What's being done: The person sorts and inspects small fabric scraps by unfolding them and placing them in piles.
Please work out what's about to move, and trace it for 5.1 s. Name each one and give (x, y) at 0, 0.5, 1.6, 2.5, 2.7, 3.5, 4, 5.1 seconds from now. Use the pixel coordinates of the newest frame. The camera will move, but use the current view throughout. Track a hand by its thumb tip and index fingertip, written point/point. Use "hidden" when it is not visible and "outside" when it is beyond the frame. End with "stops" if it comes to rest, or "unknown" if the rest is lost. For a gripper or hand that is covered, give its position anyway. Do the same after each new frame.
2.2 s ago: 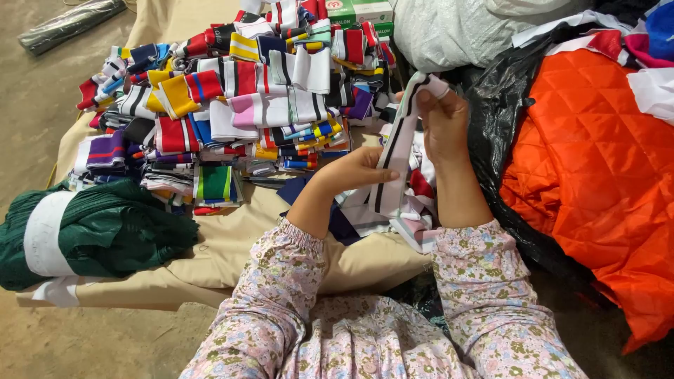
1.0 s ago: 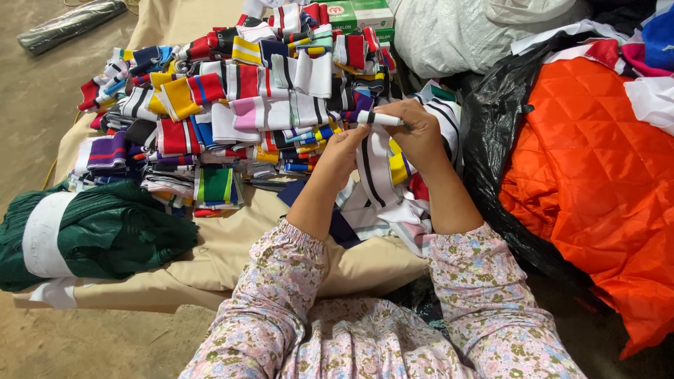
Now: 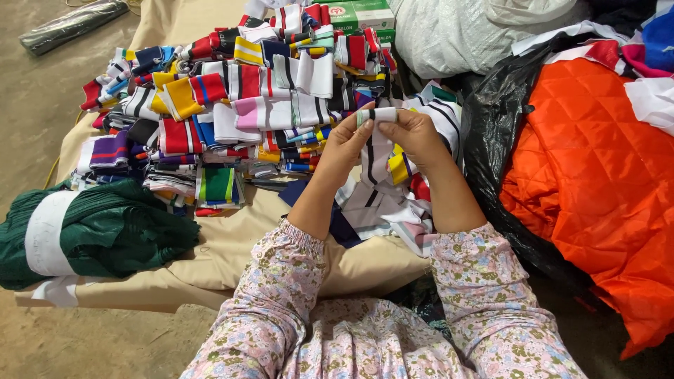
white fabric strip with black stripe: (377, 142) (381, 139) (387, 129) (370, 134) (373, 125) (372, 128) (267, 82) (233, 79)
left hand: (366, 127)/(369, 110) (369, 126)/(377, 134) (380, 134)/(381, 123) (360, 125)/(367, 123) (363, 128)/(366, 121) (360, 126)/(365, 122) (258, 77)/(256, 70) (243, 71)/(233, 45)
right hand: (379, 125)/(377, 118) (387, 117)/(388, 106) (390, 115)/(390, 113) (385, 139)/(365, 127) (395, 112)/(387, 93) (383, 126)/(382, 119) (380, 133)/(377, 122) (406, 122)/(403, 119)

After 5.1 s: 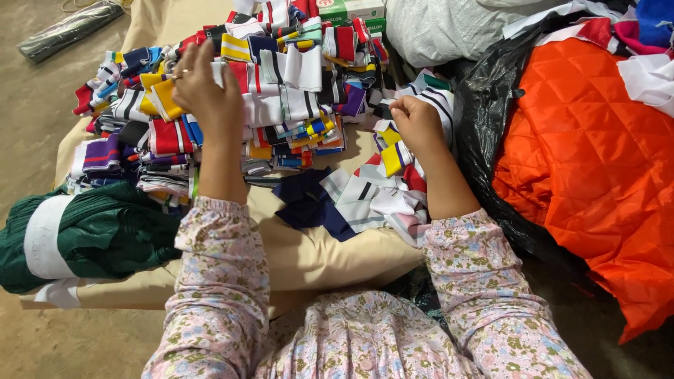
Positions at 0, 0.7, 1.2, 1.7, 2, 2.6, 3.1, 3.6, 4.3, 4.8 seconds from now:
white fabric strip with black stripe: (216, 77) (200, 82) stops
yellow, purple and white fabric strip: (394, 158) (389, 164) (382, 106) (374, 164) (345, 170) (386, 154) (399, 153) (354, 167) (352, 167) (343, 175)
left hand: (227, 69)/(214, 42) (357, 130)/(367, 118) (358, 126)/(369, 114) (387, 158)/(384, 122) (355, 129)/(356, 121) (372, 162)/(389, 159) (391, 179)/(396, 178) (345, 126)/(355, 120) (359, 134)/(364, 123) (357, 127)/(361, 132)
right hand: (396, 114)/(392, 111) (392, 159)/(391, 154) (402, 93)/(395, 100) (402, 137)/(389, 146) (424, 86)/(419, 85) (419, 90)/(413, 87) (431, 80)/(423, 81) (392, 123)/(376, 106) (373, 116)/(372, 122) (354, 146)/(356, 127)

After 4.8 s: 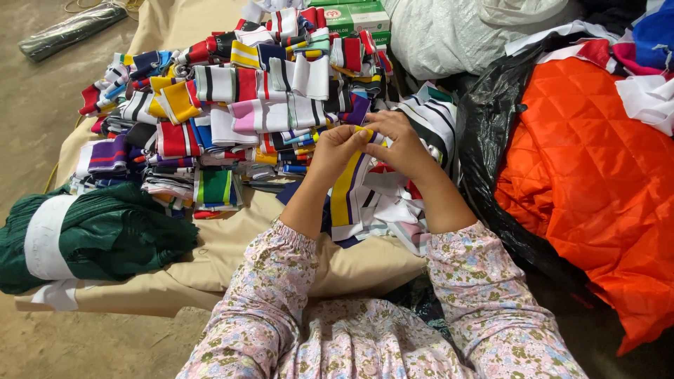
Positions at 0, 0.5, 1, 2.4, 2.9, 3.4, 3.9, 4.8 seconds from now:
yellow, purple and white fabric strip: (350, 177) (352, 171) (376, 144) (369, 158) (376, 150) (371, 156) (373, 158) (371, 149)
left hand: (364, 131)/(367, 136) (356, 119)/(350, 105) (371, 152)/(372, 162) (363, 141)/(369, 139) (369, 144)/(376, 145) (364, 133)/(369, 139) (370, 149)/(374, 143) (366, 140)/(372, 147)
right hand: (360, 150)/(362, 131) (372, 130)/(368, 131) (413, 100)/(402, 102) (366, 145)/(368, 129) (390, 118)/(384, 116) (371, 145)/(371, 131) (377, 139)/(376, 135) (381, 127)/(380, 123)

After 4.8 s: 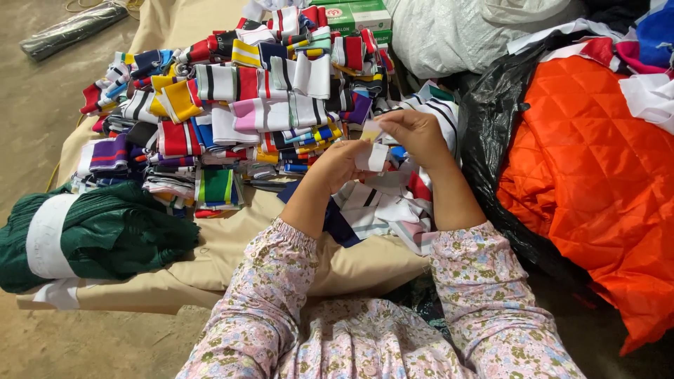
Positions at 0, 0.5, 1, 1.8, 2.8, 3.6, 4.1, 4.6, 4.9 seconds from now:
yellow, purple and white fabric strip: (372, 147) (366, 145) (382, 142) (381, 160) (369, 172) (362, 178) (362, 166) (374, 156) (375, 153)
left hand: (367, 139)/(372, 145) (346, 124)/(364, 132) (346, 116)/(367, 127) (384, 177)/(387, 177) (375, 143)/(375, 129) (356, 126)/(366, 135) (351, 119)/(363, 124) (366, 130)/(373, 121) (369, 133)/(375, 144)
right hand: (381, 126)/(380, 122) (366, 162)/(360, 147) (398, 116)/(393, 110) (418, 95)/(419, 91) (390, 119)/(392, 121) (367, 140)/(365, 130) (371, 137)/(369, 108) (388, 116)/(387, 111) (384, 119)/(383, 114)

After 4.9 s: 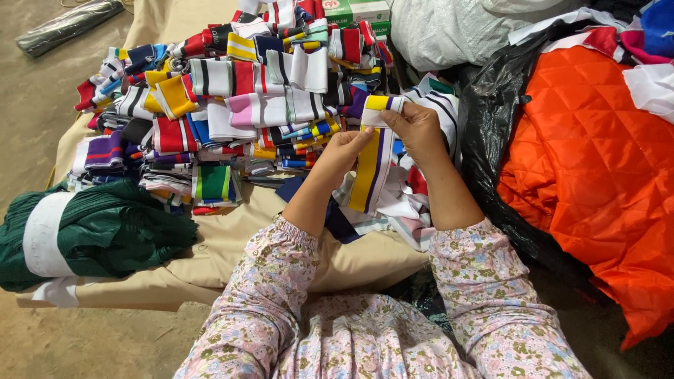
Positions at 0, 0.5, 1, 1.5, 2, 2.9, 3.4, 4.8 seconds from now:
yellow, purple and white fabric strip: (375, 151) (364, 158) (365, 145) (375, 135) (367, 143) (377, 127) (362, 133) (337, 124)
left hand: (368, 131)/(375, 142) (343, 110)/(364, 122) (359, 122)/(363, 118) (366, 128)/(374, 137) (351, 115)/(365, 127) (371, 138)/(373, 134) (348, 113)/(366, 130) (329, 118)/(332, 118)
right hand: (383, 116)/(383, 111) (374, 136)/(364, 121) (376, 123)/(371, 116) (385, 111)/(385, 104) (373, 132)/(367, 119) (385, 113)/(386, 107) (376, 136)/(367, 126) (378, 125)/(377, 127)

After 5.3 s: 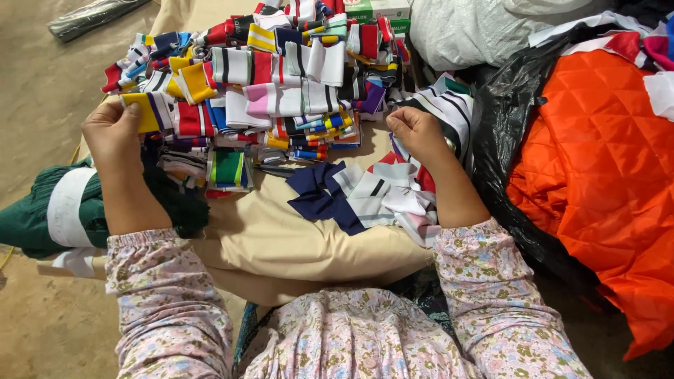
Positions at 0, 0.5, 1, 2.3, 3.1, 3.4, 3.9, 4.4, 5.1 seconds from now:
yellow, purple and white fabric strip: (146, 112) (209, 145) (220, 159) (226, 167) stops
plain white fabric strip: hidden hidden hidden hidden (394, 165) (401, 161) (414, 154) (373, 136) (407, 128)
left hand: (134, 107)/(135, 96) (200, 137)/(191, 114) (213, 155)/(191, 119) (239, 152)/(238, 147) (374, 121)/(381, 122) (388, 127)/(395, 132) (399, 141)/(402, 144) (369, 130)/(378, 131) (409, 151)/(408, 125)
right hand: (390, 122)/(390, 124) (388, 120)/(386, 129) (389, 120)/(385, 129) (425, 129)/(424, 128) (383, 129)/(384, 131) (421, 106)/(401, 125) (422, 103)/(412, 89) (420, 102)/(403, 88) (408, 124)/(396, 102)

